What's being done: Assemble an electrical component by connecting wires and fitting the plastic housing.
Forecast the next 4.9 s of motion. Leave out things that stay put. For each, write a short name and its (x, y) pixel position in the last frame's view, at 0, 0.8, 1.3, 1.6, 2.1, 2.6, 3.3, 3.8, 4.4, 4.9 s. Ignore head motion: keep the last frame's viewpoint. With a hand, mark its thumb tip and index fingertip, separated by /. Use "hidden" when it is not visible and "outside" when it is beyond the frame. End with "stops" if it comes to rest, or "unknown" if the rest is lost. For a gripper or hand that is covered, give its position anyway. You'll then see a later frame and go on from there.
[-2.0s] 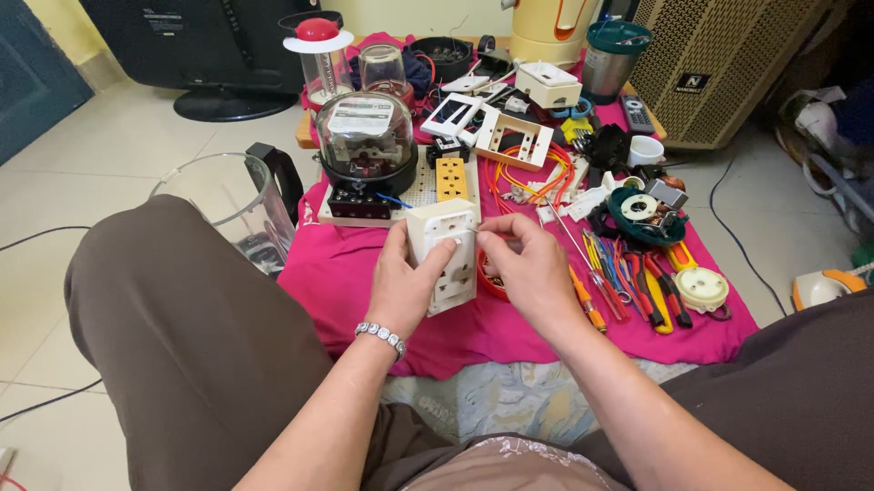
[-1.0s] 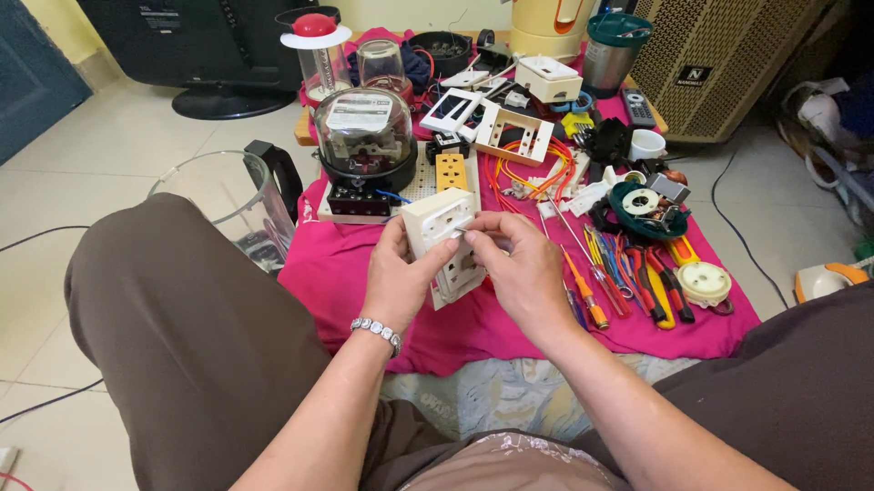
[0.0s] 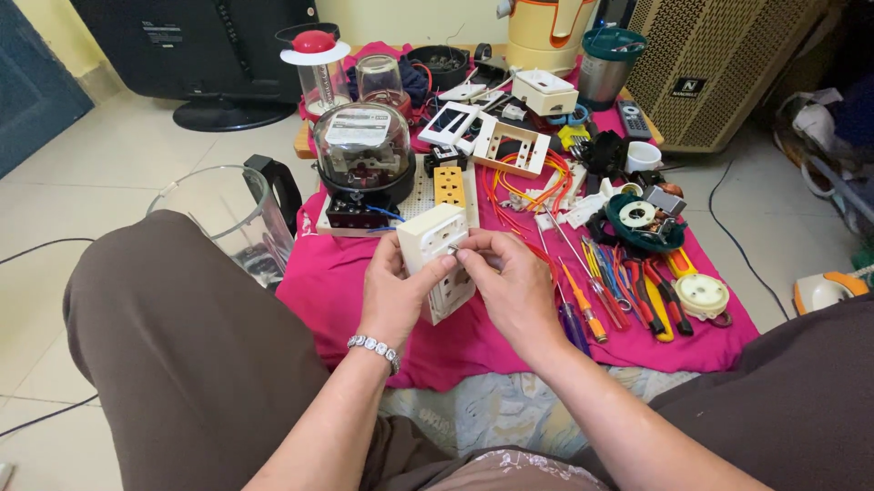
white socket box with blue wires: (438, 261) (441, 264) (445, 256) (449, 252) stops
small metal screw: (453, 250) (461, 248) (467, 253) (471, 255) hidden hidden hidden hidden hidden hidden
left hand: (456, 259)/(424, 234) (460, 266)/(428, 239) (466, 282)/(433, 245) (472, 282)/(441, 248) (471, 285)/(442, 249) (474, 287)/(446, 250) (471, 288)/(446, 249) (470, 286)/(444, 247) stops
right hand: (462, 259)/(461, 249) (471, 257)/(470, 251) (477, 262)/(477, 257) (481, 267)/(477, 268) (479, 266)/(481, 265) (476, 256)/(474, 268) (482, 260)/(480, 272) (486, 266)/(484, 275) (478, 263)/(484, 270) (483, 257)/(489, 276)

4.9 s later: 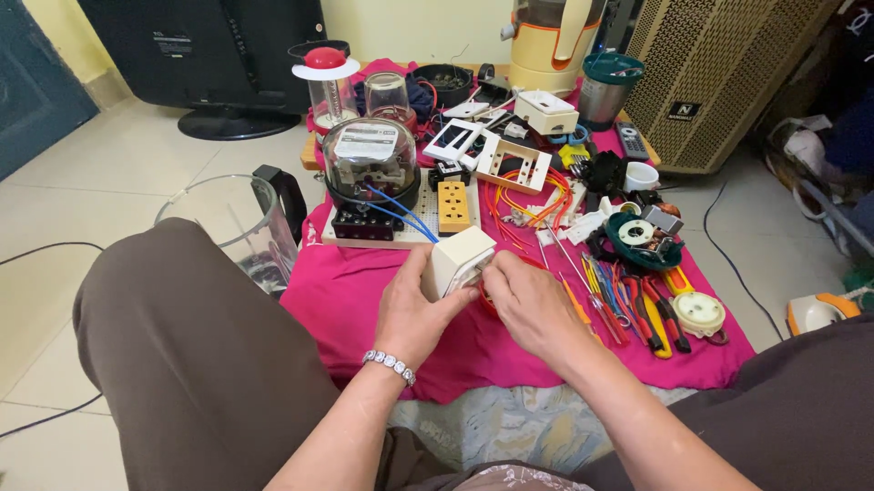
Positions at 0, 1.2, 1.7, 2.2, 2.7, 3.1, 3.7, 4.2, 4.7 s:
left hand: (479, 297)/(447, 258) (468, 280)/(450, 238) (474, 285)/(456, 246) (471, 282)/(455, 247) (471, 284)/(455, 246) (471, 283)/(455, 246) (476, 286)/(459, 246) stops
right hand: (489, 273)/(494, 291) (478, 286)/(486, 305) (474, 277)/(483, 305) (479, 288)/(486, 300) (479, 284)/(487, 298) (479, 292)/(487, 302) (476, 281)/(475, 297) (484, 295)/(487, 294) (481, 287)/(481, 291)

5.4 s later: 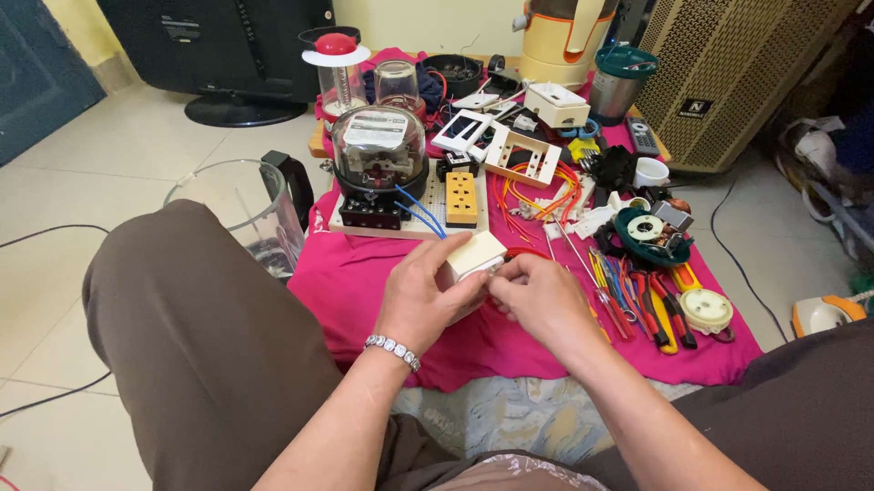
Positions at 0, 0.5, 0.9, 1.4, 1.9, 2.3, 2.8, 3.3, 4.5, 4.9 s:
white socket box with blue wires: (471, 265) (457, 268) (459, 276) (458, 264) (459, 265) (464, 267) (473, 259) (474, 260) (456, 253) (454, 255)
small metal screw: hidden (483, 264) (488, 267) (483, 258) (486, 258) (480, 262) (546, 246) (535, 234) (479, 242) (466, 255)
left hand: (485, 281)/(469, 236) (473, 277)/(445, 220) (472, 276)/(438, 233) (460, 259)/(432, 228) (464, 259)/(435, 229) (477, 267)/(441, 227) (476, 253)/(428, 221) (488, 262)/(442, 221) (476, 255)/(428, 214) (481, 264)/(434, 216)
right hand: (495, 291)/(497, 286) (497, 277)/(494, 266) (498, 279)/(497, 269) (496, 271)/(492, 261) (498, 265)/(492, 259) (496, 268)/(491, 260) (543, 254)/(541, 254) (533, 238)/(528, 242) (490, 256)/(486, 243) (480, 261)/(474, 250)

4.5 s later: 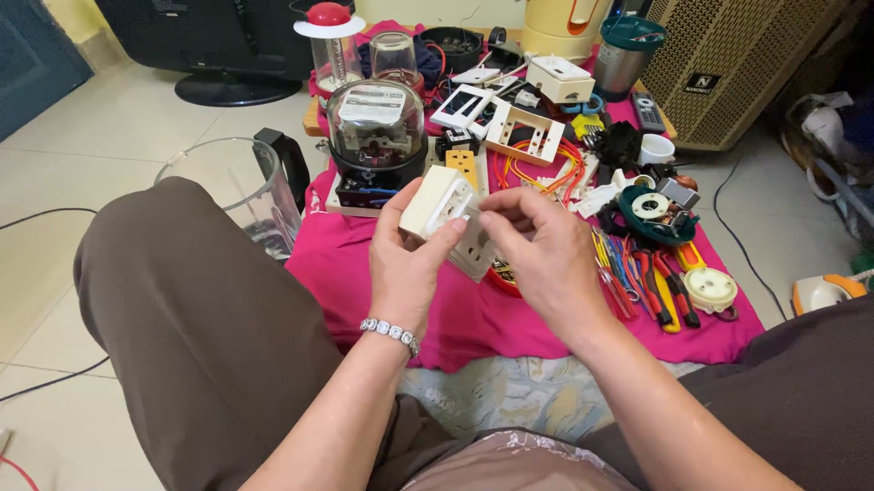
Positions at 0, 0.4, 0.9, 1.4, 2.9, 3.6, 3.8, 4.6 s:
white socket box with blue wires: (449, 221) (447, 222) (450, 214) (471, 224) stops
small metal screw: (472, 209) (459, 221) (469, 225) hidden hidden hidden hidden hidden
left hand: (469, 222)/(421, 181) (474, 231)/(427, 183) (483, 246)/(441, 181) (486, 263)/(469, 188) (491, 267)/(473, 193) (495, 270)/(475, 193) (492, 267)/(472, 190) (498, 271)/(472, 190)
right hand: (484, 223)/(480, 209) (473, 227)/(467, 216) (482, 231)/(483, 229) (488, 239)/(491, 249) (498, 246)/(493, 254) (503, 243)/(497, 258) (487, 252)/(498, 246) (501, 243)/(495, 256)

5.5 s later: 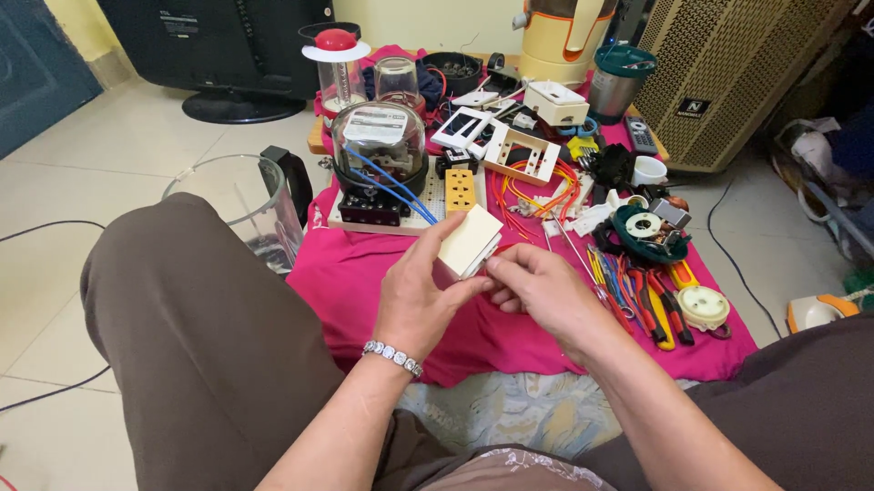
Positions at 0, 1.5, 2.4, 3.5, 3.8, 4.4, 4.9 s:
white socket box with blue wires: (467, 245) (466, 243) (465, 242) (467, 245) (466, 246) (437, 226) (476, 235)
small metal screw: (485, 261) (484, 257) hidden hidden hidden (420, 213) (450, 260)
left hand: (493, 289)/(461, 211) (493, 288)/(459, 209) (493, 288)/(458, 210) (496, 289)/(460, 212) (497, 290)/(460, 213) (427, 227)/(383, 193) (483, 268)/(428, 194)
right hand: (490, 259)/(487, 274) (487, 254)/(481, 271) (489, 253)/(482, 270) (495, 252)/(485, 271) (494, 252)/(483, 274) (467, 275)/(471, 251) (525, 252)/(523, 223)

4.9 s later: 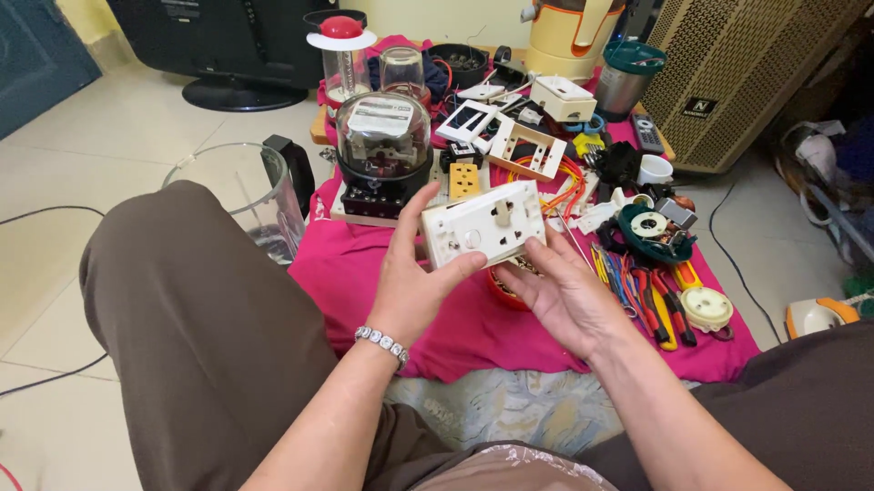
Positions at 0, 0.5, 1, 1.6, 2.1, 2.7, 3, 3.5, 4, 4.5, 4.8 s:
white socket box with blue wires: (483, 225) (490, 230) (489, 229) (492, 232) (494, 231) (494, 231) (494, 230) (493, 231) (487, 218) (471, 259) (463, 250)
left hand: (490, 258)/(435, 182) (500, 277)/(456, 199) (494, 271)/(452, 200) (499, 278)/(460, 204) (499, 277)/(464, 203) (500, 277)/(465, 203) (501, 277)/(468, 203) (501, 277)/(466, 202) (498, 268)/(460, 200) (499, 267)/(449, 196) (487, 249)/(435, 196)
right hand: (531, 243)/(530, 214) (528, 231)/(531, 204) (530, 227)/(533, 205) (529, 225)/(533, 206) (527, 226)/(533, 205) (525, 227)/(532, 203) (526, 225)/(531, 203) (540, 216)/(535, 202) (533, 197)/(526, 180) (497, 226)/(491, 199) (496, 214)/(499, 178)

